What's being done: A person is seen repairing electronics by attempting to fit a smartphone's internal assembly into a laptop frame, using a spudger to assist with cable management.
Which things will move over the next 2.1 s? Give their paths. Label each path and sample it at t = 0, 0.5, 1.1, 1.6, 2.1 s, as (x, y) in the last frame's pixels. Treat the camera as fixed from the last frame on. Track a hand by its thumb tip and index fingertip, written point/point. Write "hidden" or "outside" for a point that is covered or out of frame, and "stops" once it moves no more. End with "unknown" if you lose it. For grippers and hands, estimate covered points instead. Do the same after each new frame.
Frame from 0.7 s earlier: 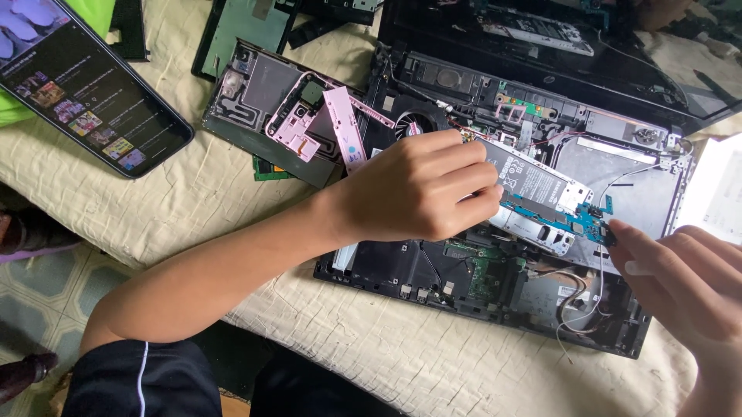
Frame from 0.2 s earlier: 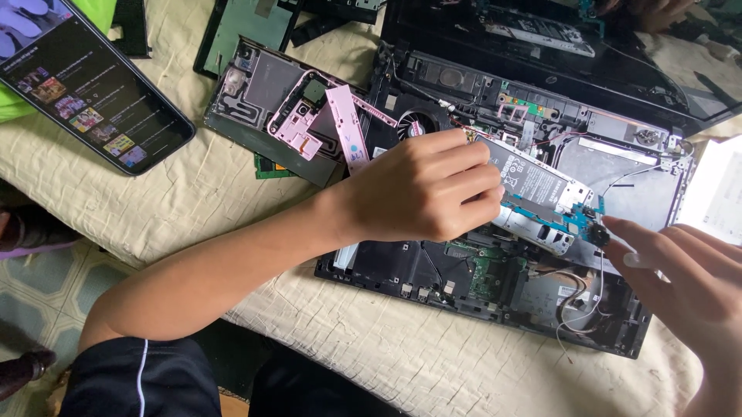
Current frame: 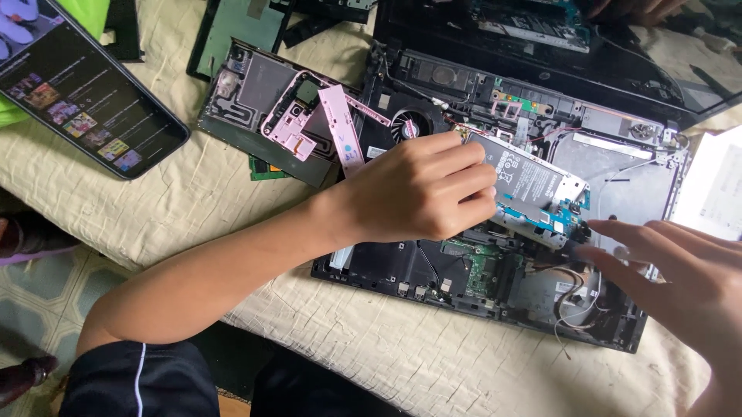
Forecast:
blue phone circuit board: (541, 215) (531, 222) (524, 223) stops
white spudger tool: (652, 271) (650, 272) (628, 268) (608, 263) (594, 262)
left hand: (489, 171)/(468, 199) (482, 199)/(457, 198) (469, 220)/(512, 183) (473, 215)/(513, 177) (474, 212)/(519, 183)
right hand: (582, 255)/(592, 228) (588, 270)/(601, 236) (592, 254)/(572, 232) (572, 272)/(568, 239) (575, 263)/(562, 207)

